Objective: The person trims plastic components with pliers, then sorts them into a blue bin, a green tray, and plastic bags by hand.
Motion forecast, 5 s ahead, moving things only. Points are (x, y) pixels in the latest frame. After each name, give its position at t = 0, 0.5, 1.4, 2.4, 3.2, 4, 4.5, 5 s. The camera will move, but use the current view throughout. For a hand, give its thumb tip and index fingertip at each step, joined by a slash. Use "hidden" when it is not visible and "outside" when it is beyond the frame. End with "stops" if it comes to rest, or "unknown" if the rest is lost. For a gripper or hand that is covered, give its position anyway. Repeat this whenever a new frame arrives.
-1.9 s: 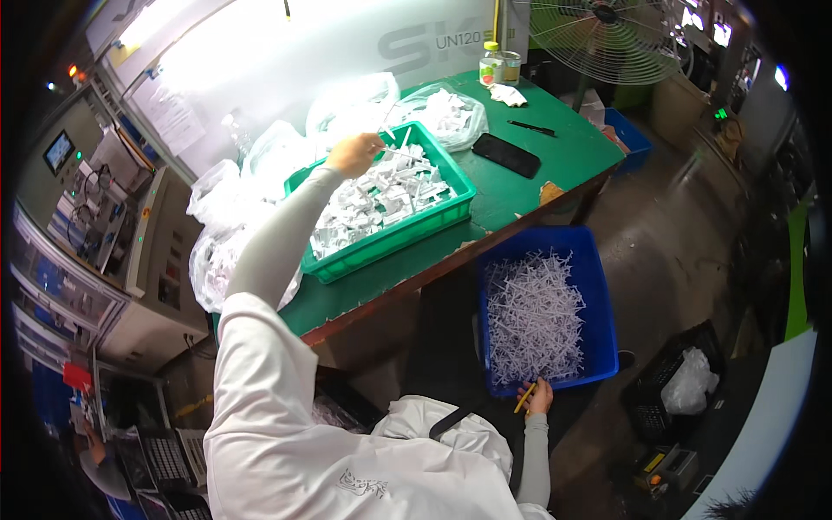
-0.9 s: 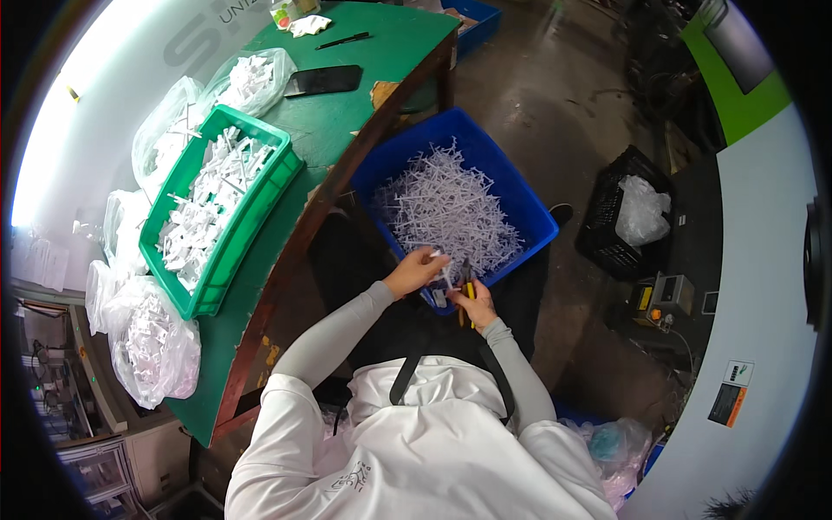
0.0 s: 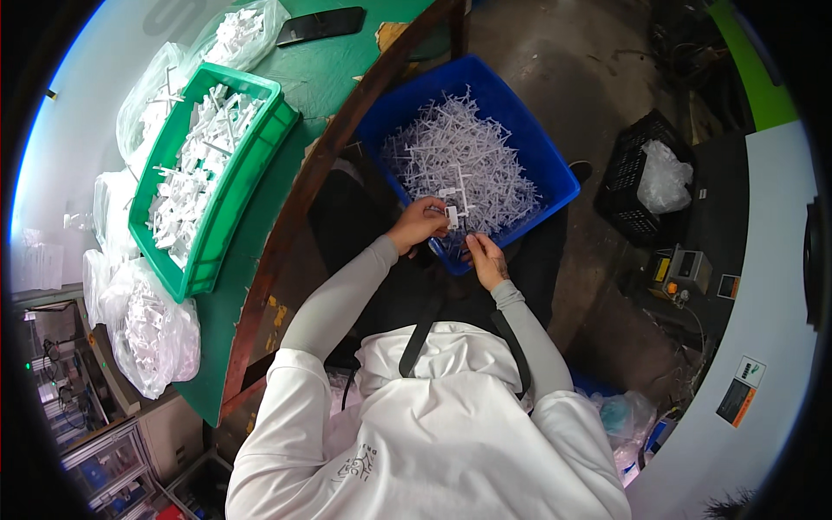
left hand: (449, 219)/(447, 211) (452, 226)/(452, 216) (441, 198)/(447, 204) (453, 216)/(453, 224) stops
right hand: (470, 237)/(465, 241) (467, 238)/(464, 243) (463, 241)/(466, 246) (470, 238)/(472, 228) (470, 238)/(467, 230) (469, 238)/(468, 230) (468, 238)/(469, 230) (478, 230)/(478, 223)

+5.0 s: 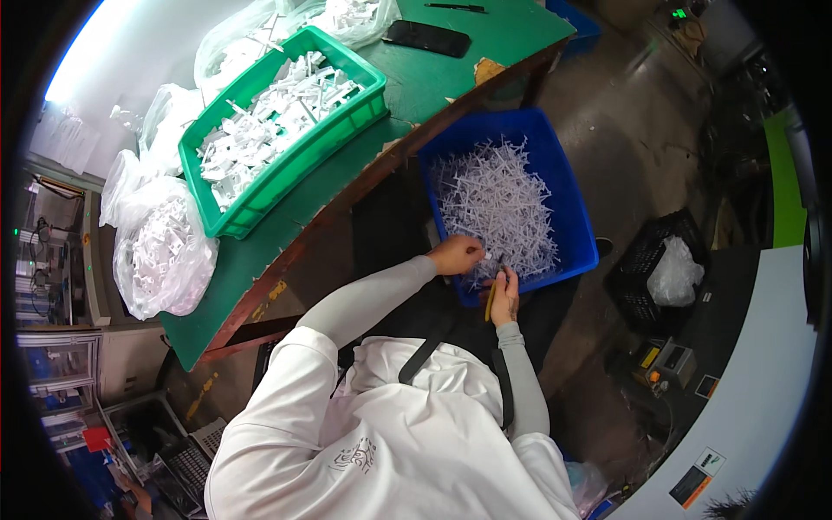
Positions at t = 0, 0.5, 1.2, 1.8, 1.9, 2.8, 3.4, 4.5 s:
white plastic sprue with molded parts: hidden hidden (232, 109) (450, 154) (488, 202) (493, 241) (493, 247) (489, 250)
left hand: (484, 256)/(480, 260) (162, 235)/(169, 222) (207, 107)/(206, 94) (407, 189)/(409, 164) (457, 230)/(458, 207) (479, 253)/(482, 246) (480, 259)/(483, 254) (479, 243)/(478, 251)
right hand: (499, 274)/(500, 267) (513, 279)/(509, 279) (510, 277)/(502, 280) (505, 280)/(500, 282) (500, 276)/(495, 279) (487, 283)/(484, 283) stops

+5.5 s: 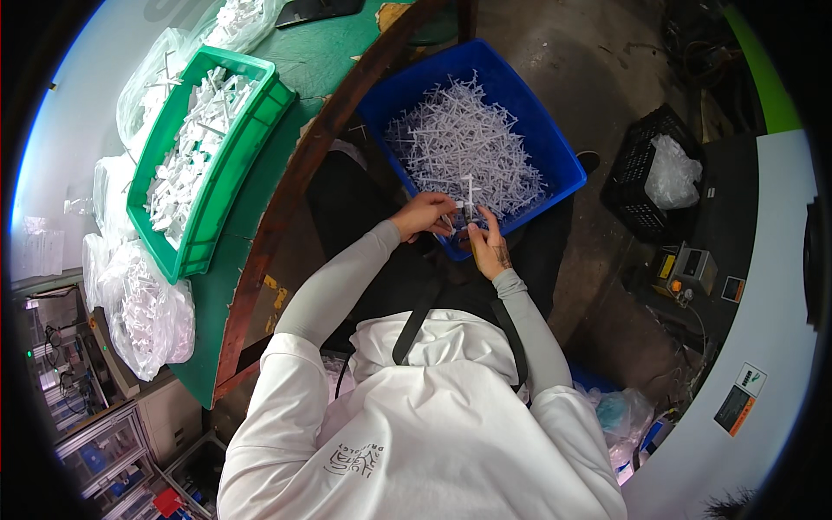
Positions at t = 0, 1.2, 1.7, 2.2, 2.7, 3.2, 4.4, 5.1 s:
yellow-handled cutting pliers: (471, 233) (473, 235) (497, 249) stops
white plastic sprue with molded parts: hidden hidden hidden hidden hidden hidden (209, 128) (254, 77)
small trimmed white plastic parts: hidden hidden (395, 176) (88, 294) hidden hidden hidden hidden
left hand: (454, 203)/(456, 211) (459, 203)/(460, 211) (382, 178)/(391, 177) (80, 293)/(84, 285) (193, 145)/(195, 133) (246, 106)/(248, 108) (207, 143)/(199, 127) (206, 123)/(229, 107)
right hand: (471, 226)/(480, 209) (474, 223)/(472, 218) (499, 215)/(507, 207) (493, 211)/(498, 207) (499, 214)/(498, 212) (496, 215)/(496, 213) stops

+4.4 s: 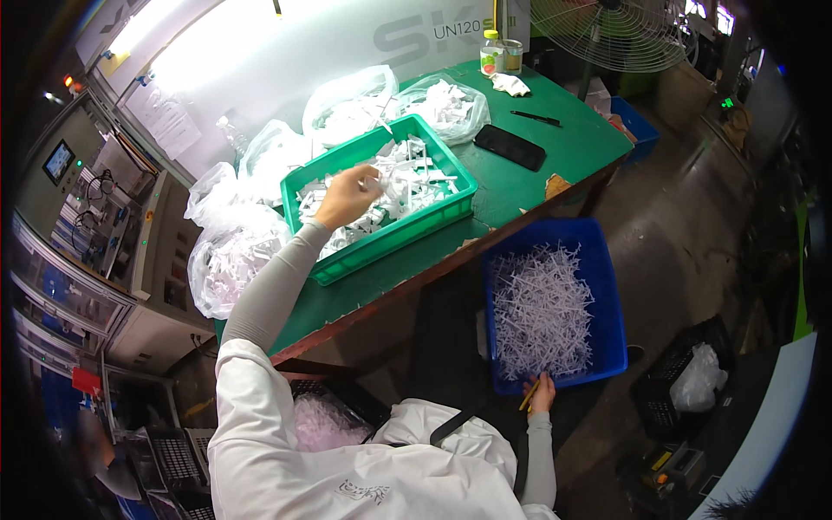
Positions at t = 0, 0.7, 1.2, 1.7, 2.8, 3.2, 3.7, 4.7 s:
yellow-handled cutting pliers: (529, 394) (530, 392) (517, 386) (513, 374) (511, 377) (512, 376) (515, 374) (518, 372)
white plastic sprue with molded parts: (387, 182) (474, 192) (529, 333) (524, 341) (528, 341) (526, 342) (526, 339) (534, 345)
left hand: (381, 192)/(380, 175) (428, 197)/(443, 195) (517, 332)/(520, 326) (516, 345)/(519, 339) (518, 350)/(520, 344) (519, 335)/(516, 339) (517, 330)/(518, 335) (521, 341)/(521, 346)
right hand: (544, 372)/(541, 370) (542, 372)/(539, 370) (520, 369)/(517, 369) (516, 370)/(515, 368) (516, 371)/(516, 368) (515, 372)/(516, 371) (518, 369)/(517, 373) (520, 370)/(528, 361)

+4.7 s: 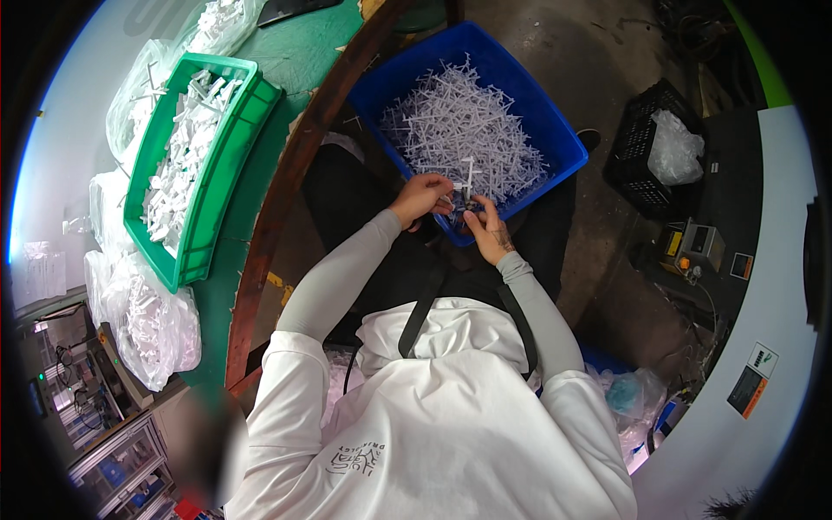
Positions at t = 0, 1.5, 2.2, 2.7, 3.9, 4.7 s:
yellow-handled cutting pliers: (468, 216) (474, 222) (502, 233) (497, 228) (489, 230) (489, 220)
white plastic sprue with molded parts: hidden hidden hidden hidden (437, 173) (473, 202)
small trimmed white plastic parts: hidden hidden (274, 170) (85, 299) hidden hidden
left hand: (451, 183)/(454, 187) (455, 191)/(458, 195) (259, 180)/(267, 169) (81, 287)/(81, 286) (423, 179)/(424, 174) (467, 221)/(465, 217)
right hand: (468, 213)/(473, 199) (471, 213)/(474, 206) (502, 204)/(506, 196) (497, 201)/(500, 196) (476, 213)/(478, 211) (472, 213)/(480, 206)

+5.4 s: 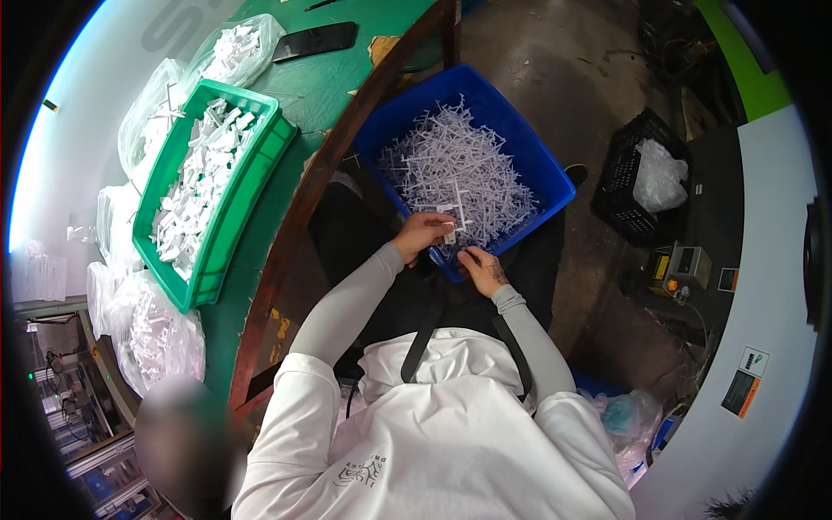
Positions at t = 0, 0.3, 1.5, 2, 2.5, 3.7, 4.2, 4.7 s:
yellow-handled cutting pliers: (462, 260) (462, 261) (466, 253) (470, 250) (470, 262) (489, 267) stops
small trimmed white plastic parts: hidden hidden hidden hidden hidden (379, 204) (96, 324) hidden
left hand: (453, 227)/(455, 221) (453, 231)/(456, 225) (442, 216)/(444, 221) (450, 223)/(452, 227) (452, 227)/(454, 232) (372, 214)/(378, 213) (89, 324)/(91, 317) (161, 143)/(158, 143)
right hand: (460, 254)/(460, 255) (462, 253)/(460, 256) (467, 246)/(470, 247) (467, 248)/(475, 231) (467, 249)/(470, 236) (487, 242)/(494, 232) (480, 240)/(480, 236) (487, 239)/(486, 241)

